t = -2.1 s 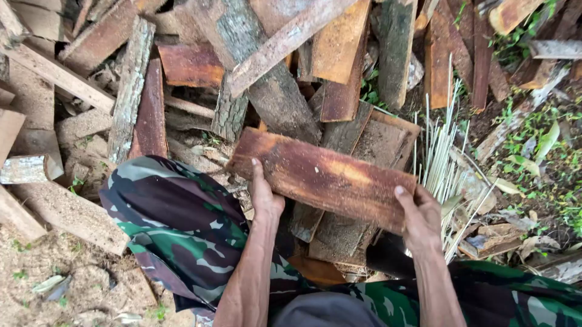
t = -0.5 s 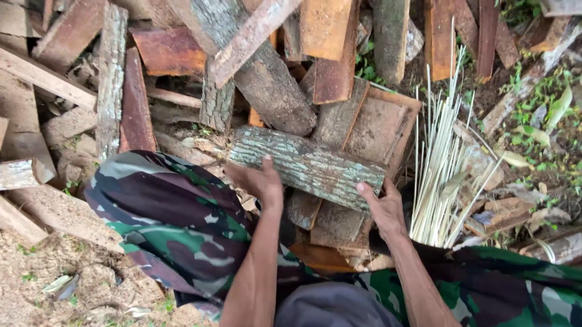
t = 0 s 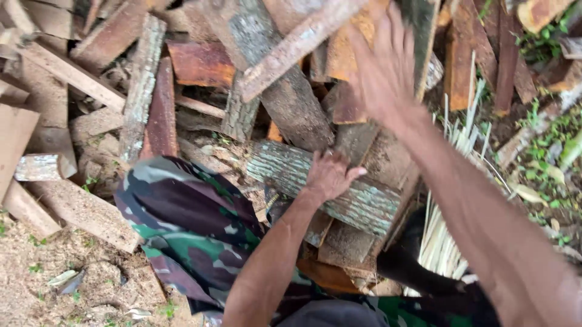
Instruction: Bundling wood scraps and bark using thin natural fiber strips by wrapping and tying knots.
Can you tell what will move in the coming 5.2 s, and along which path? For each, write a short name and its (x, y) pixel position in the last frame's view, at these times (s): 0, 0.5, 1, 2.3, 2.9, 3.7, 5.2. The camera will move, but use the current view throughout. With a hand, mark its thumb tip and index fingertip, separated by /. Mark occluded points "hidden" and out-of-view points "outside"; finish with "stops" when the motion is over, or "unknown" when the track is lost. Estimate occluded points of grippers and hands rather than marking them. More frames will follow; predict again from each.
bark-covered wood slab: (323, 189) (322, 196) (321, 195) (305, 195) (300, 189) (305, 184) (309, 178)
narrow reddish wood stick: (305, 40) (345, 69) (360, 154) (348, 176) (368, 180) (380, 180) hidden
left hand: (363, 170)/(348, 162) (349, 170)/(339, 177) (344, 183)/(335, 183) (345, 177)/(338, 179) (359, 175)/(346, 183) (358, 171)/(341, 180) (371, 170)/(358, 173)
right hand: (359, 64)/(352, 25) (341, 86)/(350, 70) (369, 170)/(363, 152) (344, 170)/(347, 175) (424, 196)/(406, 188) (390, 203)/(434, 200) (441, 262)/(440, 265)

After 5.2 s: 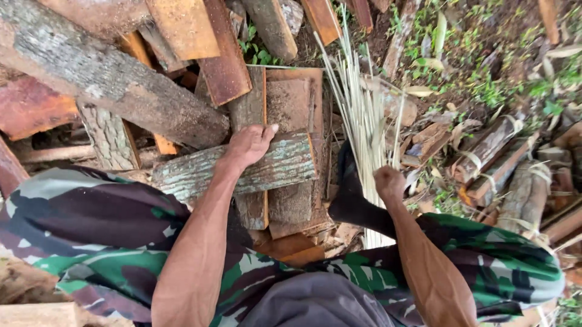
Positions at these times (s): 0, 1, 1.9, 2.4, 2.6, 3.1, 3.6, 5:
thin pale fiber strip: hidden (262, 84) (387, 173) (309, 232) (283, 97) (284, 129) (290, 128) (285, 159)
left hand: (273, 130)/(268, 140) (225, 66)/(231, 65) (283, 116)/(289, 116) (291, 121)/(293, 121) (287, 122)/(293, 122) (281, 114)/(277, 106) (278, 126)/(283, 134) (281, 125)/(285, 123)
right hand: (375, 174)/(376, 177) (379, 143)/(374, 146) (334, 197)/(323, 196) (345, 297)/(343, 292) (325, 178)/(320, 174) (283, 78)/(283, 77) (295, 79)/(300, 84) (328, 220)/(313, 183)

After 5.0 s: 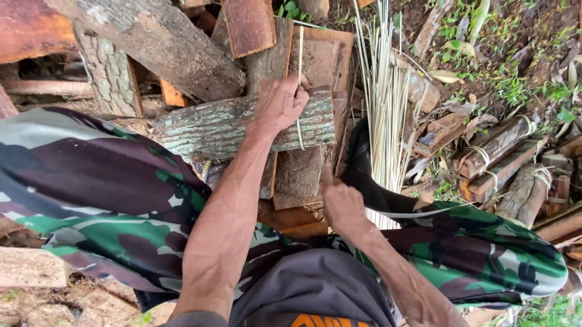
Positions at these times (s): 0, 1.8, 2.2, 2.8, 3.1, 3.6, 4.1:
bark-covered wood slab: (244, 125) (228, 131) stops
thin pale fiber strip: (299, 132) (277, 47) (277, 20) (288, 34) (289, 131) (286, 128) (284, 117)
left hand: (301, 93)/(305, 92) (268, 82)/(278, 71) (252, 74)/(251, 73) (276, 65)/(282, 60) (284, 50)/(290, 54) (279, 43)/(288, 46) (270, 47)/(276, 58)
right hand: (334, 203)/(325, 162) (280, 111)/(275, 114) (266, 57)/(275, 25) (301, 83)/(292, 86) (323, 86)/(302, 115) (297, 108)/(287, 143) (249, 181)/(268, 169)

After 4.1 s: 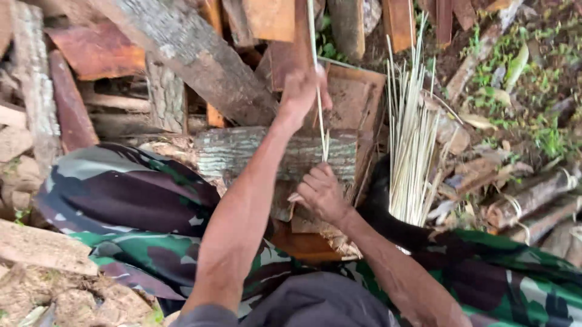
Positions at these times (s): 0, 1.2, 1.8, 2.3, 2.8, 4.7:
bark-covered wood slab: (277, 155) (268, 175) (262, 173) (268, 185) stops
narrow reddish wood stick: hidden (283, 160) (275, 160) (275, 170) (275, 170) (270, 165)
thin pale fiber strip: (325, 145) (323, 174) (317, 185) (336, 197) (334, 187) (329, 179)
left hand: (318, 83)/(323, 92) (317, 183)/(332, 173) (324, 173)/(330, 164) (331, 199)/(333, 192) (331, 198)/(331, 190) (331, 198)/(317, 166)
right hand: (287, 200)/(304, 191) (353, 284)/(352, 271) (350, 183)/(321, 164) (382, 223)/(384, 228) (381, 176)/(380, 179) (361, 172)/(359, 167)

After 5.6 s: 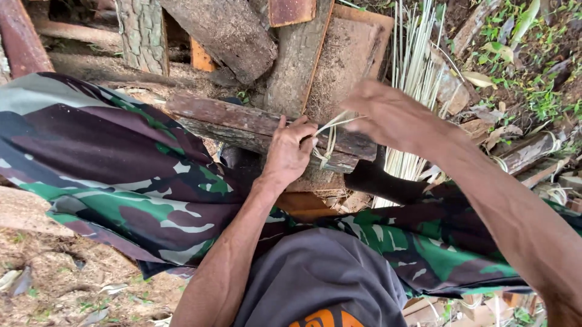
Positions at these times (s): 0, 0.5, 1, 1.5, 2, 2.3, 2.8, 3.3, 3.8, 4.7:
bark-covered wood slab: (264, 144) (264, 145) (262, 142) (264, 141) (261, 139) (261, 141) (261, 142) (263, 150) (265, 149) (248, 151)
thin pale fiber strip: (329, 141) (321, 152) (317, 152) (317, 152) (314, 153) (314, 158) (318, 156) (328, 150) (329, 152) (309, 156)
left hand: (317, 141)/(319, 139) (306, 153)/(308, 153) (310, 160)/(305, 155) (307, 157)/(307, 151) (312, 154)/(312, 153) (308, 153)/(304, 154) (307, 153)/(306, 151) (339, 167)/(305, 145) (335, 169)/(307, 146) (205, 128)/(220, 138)
right hand: (358, 127)/(350, 113) (328, 106)/(315, 107) (296, 117)/(289, 118) (295, 120)/(294, 128) (307, 132)/(301, 137) (292, 128)/(284, 129) (325, 136)/(323, 137) (358, 176)/(364, 167) (380, 176)/(385, 177) (236, 124)/(246, 110)

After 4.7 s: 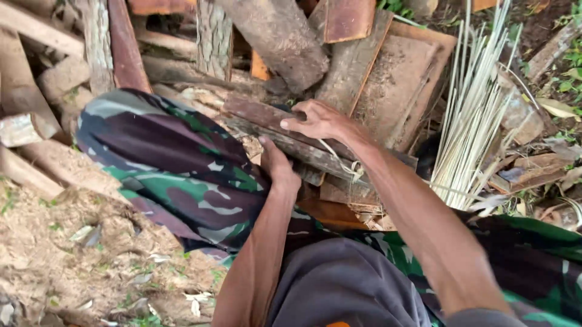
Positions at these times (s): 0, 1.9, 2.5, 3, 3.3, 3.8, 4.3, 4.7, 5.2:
bark-covered wood slab: (296, 154) (389, 109) (369, 119) (364, 118) stops
narrow reddish wood stick: (314, 136) (363, 87) (348, 93) (343, 96) (341, 94) (342, 92) (349, 89) stops
thin pale fiber strip: (353, 168) (326, 85) (304, 92) (302, 96) (298, 95) (292, 95) (341, 66) stops
thin pale fiber strip: hidden hidden hidden hidden hidden (468, 121) (495, 57) outside (400, 150)
left hand: (262, 129)/(273, 140) (415, 85)/(410, 56) (400, 81)/(395, 77) (401, 81)/(399, 64) (397, 80)/(396, 67) (394, 77)/(392, 64) (502, 59)/(522, 35) outside (418, 48)/(422, 50)
right hand: (289, 128)/(300, 117) (449, 178)/(465, 177) (438, 191)/(446, 186) (434, 187)/(433, 187) (438, 185)/(438, 181) (439, 189)/(439, 189) (502, 117)/(495, 109) (506, 128)/(508, 115) (429, 211)/(425, 214)

